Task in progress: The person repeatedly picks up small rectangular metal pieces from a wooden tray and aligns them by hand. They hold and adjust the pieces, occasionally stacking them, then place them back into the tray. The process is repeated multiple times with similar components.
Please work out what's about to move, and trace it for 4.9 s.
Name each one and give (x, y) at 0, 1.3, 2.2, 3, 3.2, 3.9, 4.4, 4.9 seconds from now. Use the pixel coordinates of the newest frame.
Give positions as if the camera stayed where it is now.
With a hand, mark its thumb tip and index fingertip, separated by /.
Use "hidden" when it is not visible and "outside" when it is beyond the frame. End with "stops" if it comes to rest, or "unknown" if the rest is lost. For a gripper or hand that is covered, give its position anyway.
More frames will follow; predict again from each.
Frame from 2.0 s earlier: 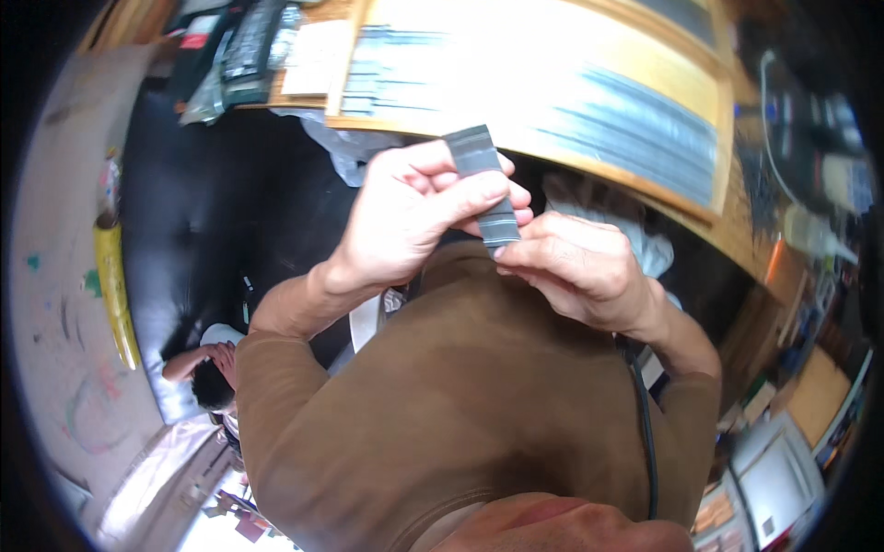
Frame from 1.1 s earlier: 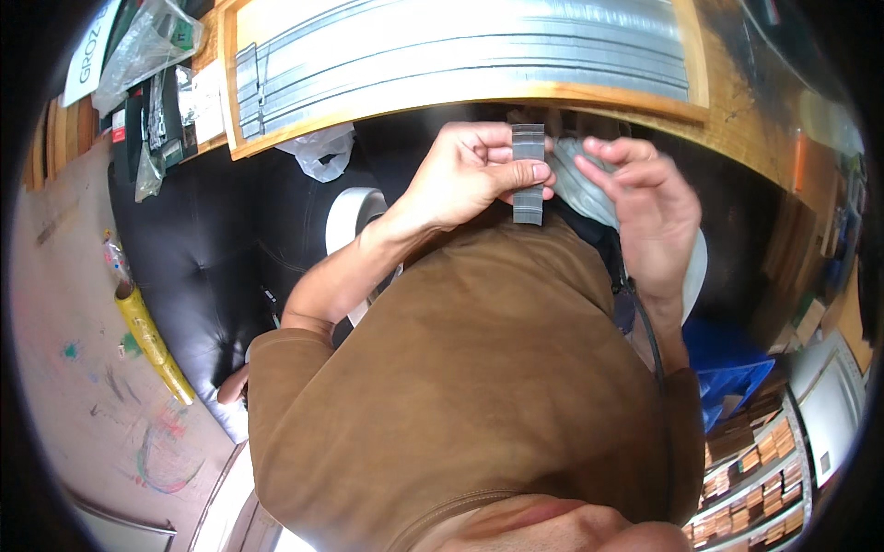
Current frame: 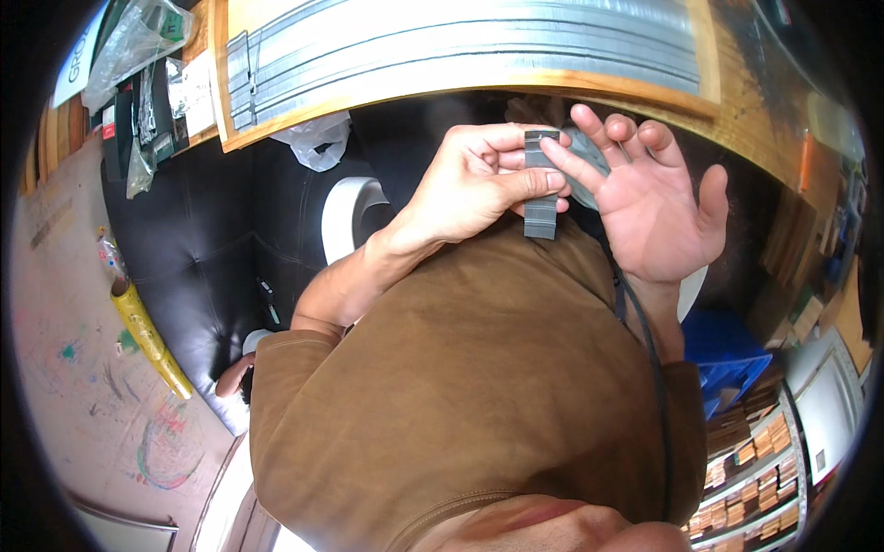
stack of thin metal needles: (541, 184) (536, 188) (549, 190) (606, 170) (594, 186) (592, 196) (598, 195) (577, 176)
white cloth rag: (586, 166) (586, 166) (586, 166) (645, 169) (626, 161) (621, 157) (627, 171) (671, 159)
left hand: (557, 177)/(566, 142) (557, 179)/(566, 151) (560, 198)/(571, 183) (615, 184)/(622, 171) (605, 178)/(617, 160) (603, 207)/(611, 197) (613, 197)/(625, 187) (588, 198)/(598, 179)
right hand: (732, 182)/(658, 139) (736, 166)/(668, 139) (534, 228)/(547, 131) (657, 180)/(656, 148) (616, 175)/(631, 135) (635, 144)/(633, 135) (605, 163)/(612, 151) (660, 150)/(678, 136)

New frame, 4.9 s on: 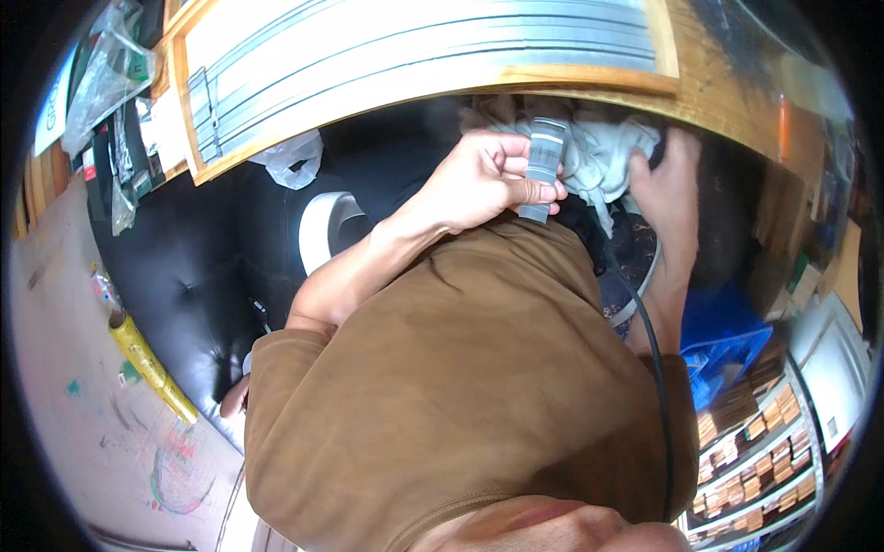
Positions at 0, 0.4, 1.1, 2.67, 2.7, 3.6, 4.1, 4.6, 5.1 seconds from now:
stack of thin metal needles: (541, 170) (519, 170) (503, 154) (498, 178) (497, 178) (503, 156) (505, 161) outside outside
left hand: (555, 192)/(564, 171) (536, 188)/(549, 160) (521, 145)/(534, 142) (513, 171)/(528, 166) (513, 170)/(527, 166) (522, 141)/(536, 140) (528, 172)/(541, 148) outside outside
right hand: (629, 134)/(648, 117) (525, 141)/(516, 146) (515, 119)/(503, 118) (529, 140)/(519, 150) (529, 140)/(519, 150) (515, 114)/(501, 119) (508, 153)/(499, 136) outside outside

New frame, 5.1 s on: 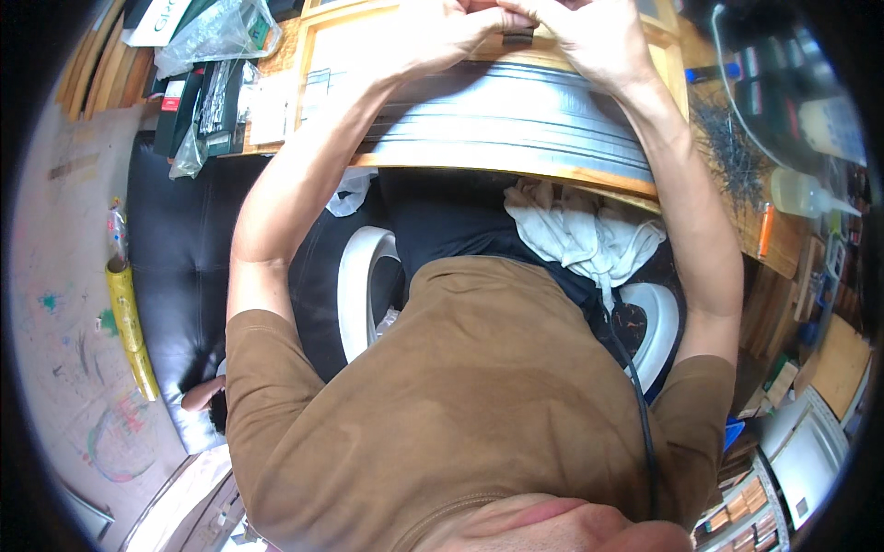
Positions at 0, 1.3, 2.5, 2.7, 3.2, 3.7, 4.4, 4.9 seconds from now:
stack of thin metal needles: (518, 30) (542, 217) (522, 232) (531, 242) (526, 32) (527, 16) stops
left hand: (528, 19)/(546, 16) (542, 233)/(548, 228) (526, 243)/(523, 244) (525, 244)/(545, 233) (538, 40)/(548, 37) (539, 32)/(533, 40) (537, 39)/(546, 40) (545, 34)/(555, 23)
right hand: outside (535, 217)/(533, 206) (517, 238)/(522, 223) (518, 254)/(528, 218) (529, 14)/outside (526, 7)/outside (524, 28)/(518, 10) (535, 23)/(531, 7)

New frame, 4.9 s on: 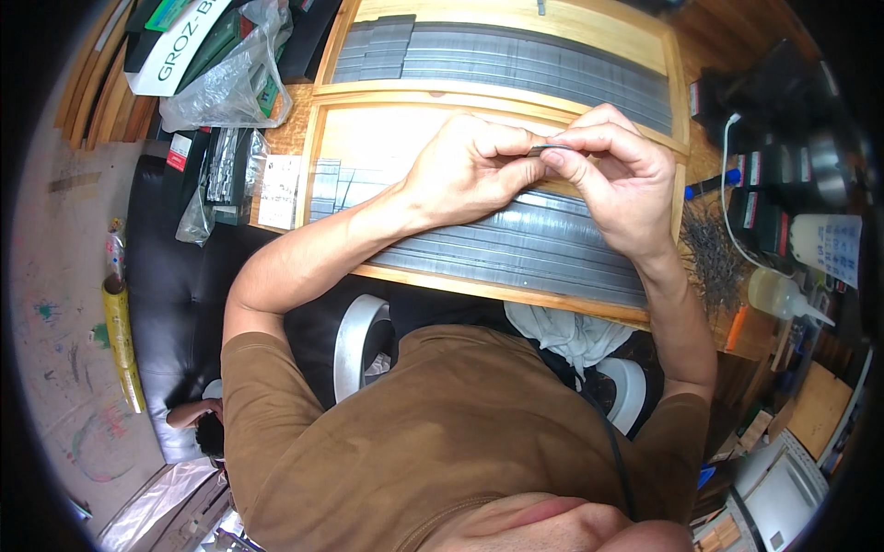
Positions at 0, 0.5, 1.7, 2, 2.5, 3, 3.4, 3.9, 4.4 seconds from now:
right hand: (549, 158)/(548, 142) (548, 161)/(549, 144) (556, 153)/(560, 142) (559, 152)/(562, 142) (570, 143)/(569, 137) (652, 161)/(649, 154) (560, 149)/(559, 138) (548, 157)/(548, 141) (541, 165)/(541, 146)

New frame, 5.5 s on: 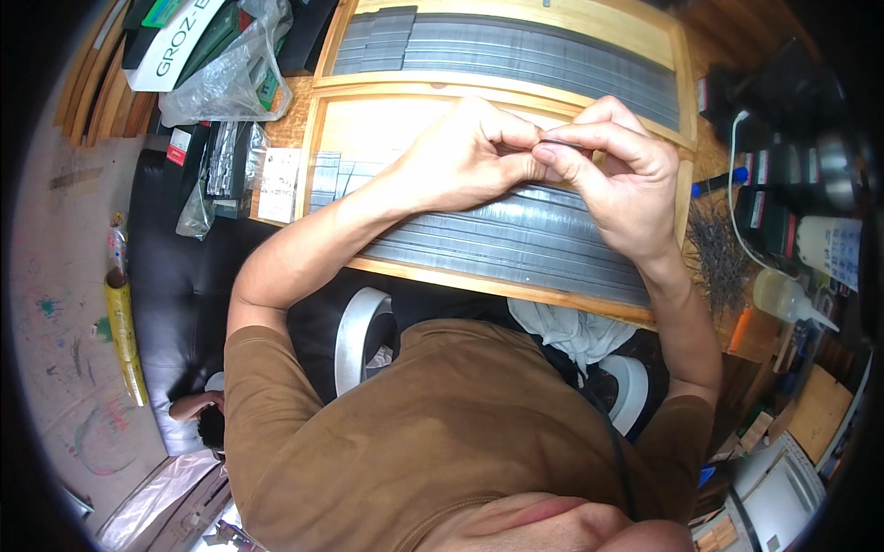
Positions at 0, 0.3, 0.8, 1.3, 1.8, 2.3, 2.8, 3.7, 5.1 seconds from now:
left hand: (558, 166)/(564, 163) (554, 168)/(559, 166) (555, 171)/(568, 156) (558, 174)/(563, 166) (557, 169)/(546, 175) (558, 167)/(553, 171) (555, 164)/(541, 175) (554, 160)/(550, 165) (553, 160)/(558, 152)
right hand: (543, 155)/(543, 133) (540, 158)/(542, 138) (552, 164)/(553, 138) (556, 161)/(559, 148) (557, 159)/(561, 148) (562, 157)/(566, 147) (561, 152)/(564, 143) (563, 148)/(566, 139) (576, 139)/(574, 135)

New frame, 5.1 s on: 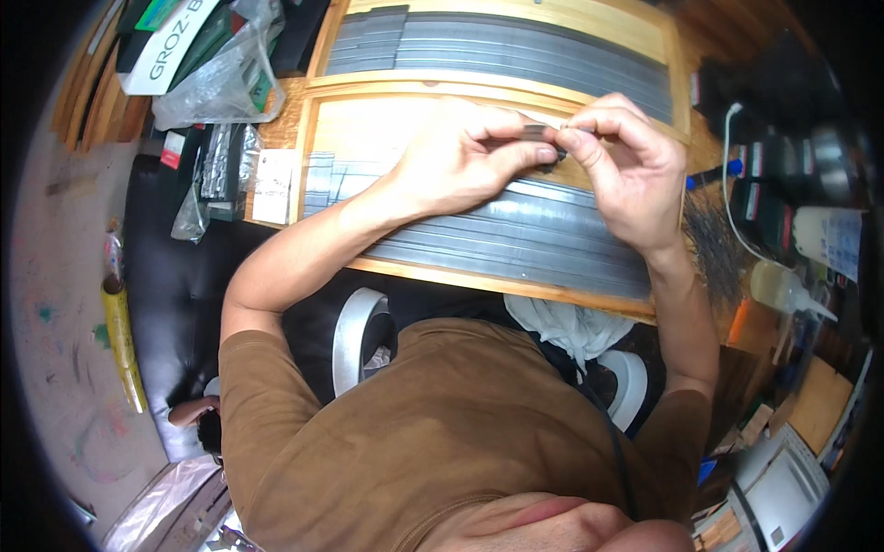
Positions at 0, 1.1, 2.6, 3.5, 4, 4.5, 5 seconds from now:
left hand: (544, 154)/(549, 147) (540, 157)/(558, 142) (547, 158)/(552, 154) (554, 153)/(544, 164) stops
right hand: (566, 133)/(564, 129) (545, 145)/(539, 127) (537, 148)/(535, 129) (550, 144)/(552, 130) (552, 143)/(555, 132) (552, 140)/(558, 132) (556, 134)/(557, 129)

